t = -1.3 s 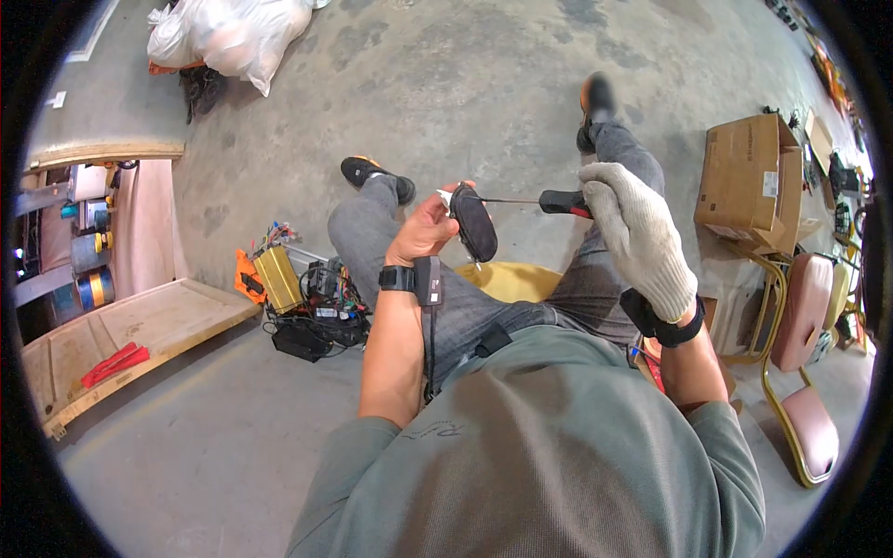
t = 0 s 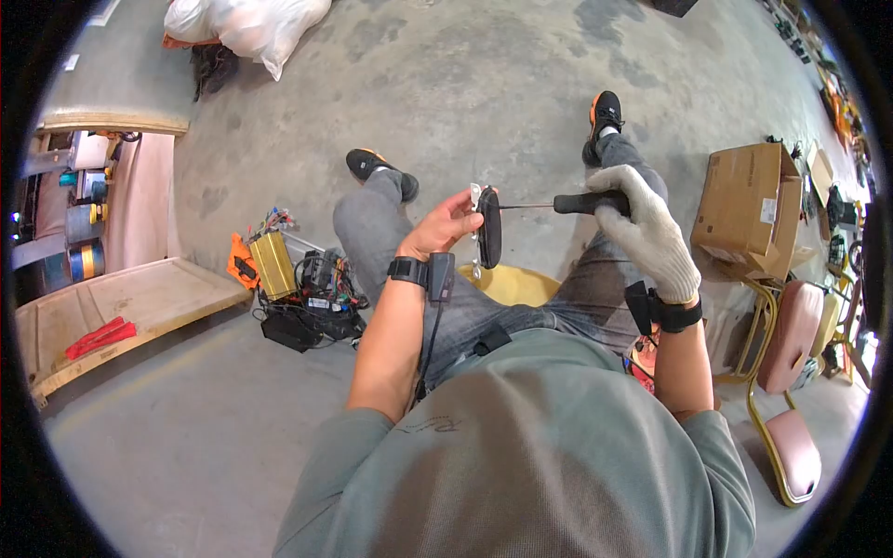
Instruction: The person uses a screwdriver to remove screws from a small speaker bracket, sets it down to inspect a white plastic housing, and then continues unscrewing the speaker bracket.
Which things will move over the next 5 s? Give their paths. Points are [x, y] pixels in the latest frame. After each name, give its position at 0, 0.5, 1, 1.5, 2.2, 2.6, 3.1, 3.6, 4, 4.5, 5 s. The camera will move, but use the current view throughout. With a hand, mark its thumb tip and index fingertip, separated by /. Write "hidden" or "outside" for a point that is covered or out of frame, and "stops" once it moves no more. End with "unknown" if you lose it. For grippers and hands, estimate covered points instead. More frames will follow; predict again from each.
small black oval speaker with bracket: [487, 226] [487, 227] [487, 227] [487, 228] [489, 231] [487, 224] [475, 214] [464, 214] [468, 217] [470, 220] [470, 226]
screwdriver with black and red handle: [568, 204] [569, 203] [567, 203] [564, 202] [567, 204] [575, 188] [556, 190] [586, 211] stops
left hand: [482, 220]/[493, 192] [483, 217]/[493, 191] [483, 217]/[492, 193] [485, 221]/[493, 195] [486, 223]/[495, 197] [483, 218]/[493, 190] [452, 211]/[476, 175] [459, 239]/[457, 175] [471, 254]/[464, 182] [472, 260]/[466, 185] [469, 267]/[467, 194]
right hand: [604, 205]/[602, 181] [608, 197]/[603, 179] [603, 202]/[602, 179] [598, 199]/[597, 178] [601, 203]/[598, 183] [605, 186]/[607, 170] [580, 218]/[571, 196] [633, 230]/[625, 209] stops

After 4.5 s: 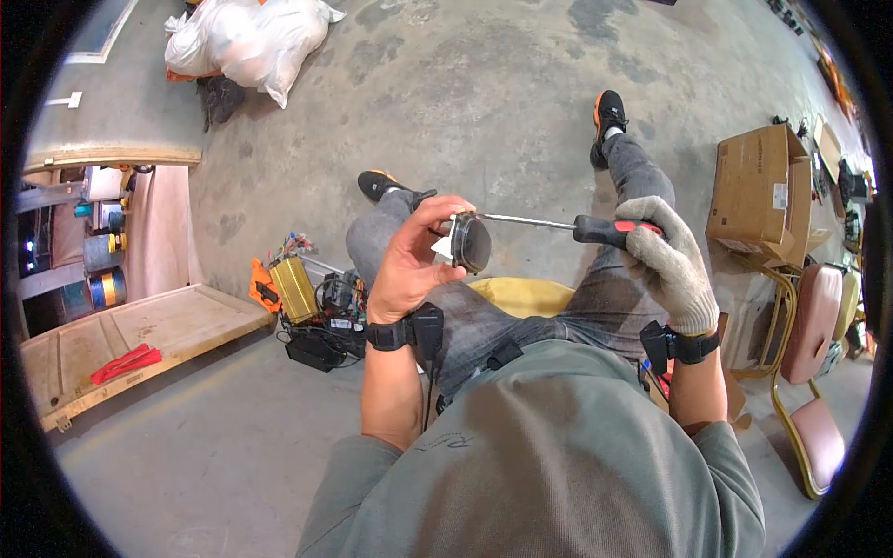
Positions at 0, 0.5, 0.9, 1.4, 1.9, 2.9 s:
left hand: [473, 282]/[462, 209] [471, 289]/[463, 218] [474, 287]/[465, 213] [474, 279]/[465, 214] [473, 269]/[462, 216] [476, 260]/[466, 213]
right hand: [636, 232]/[624, 218] [633, 236]/[625, 213] [642, 225]/[630, 207] [633, 227]/[626, 209] [633, 221]/[624, 199] [621, 216]/[613, 198]

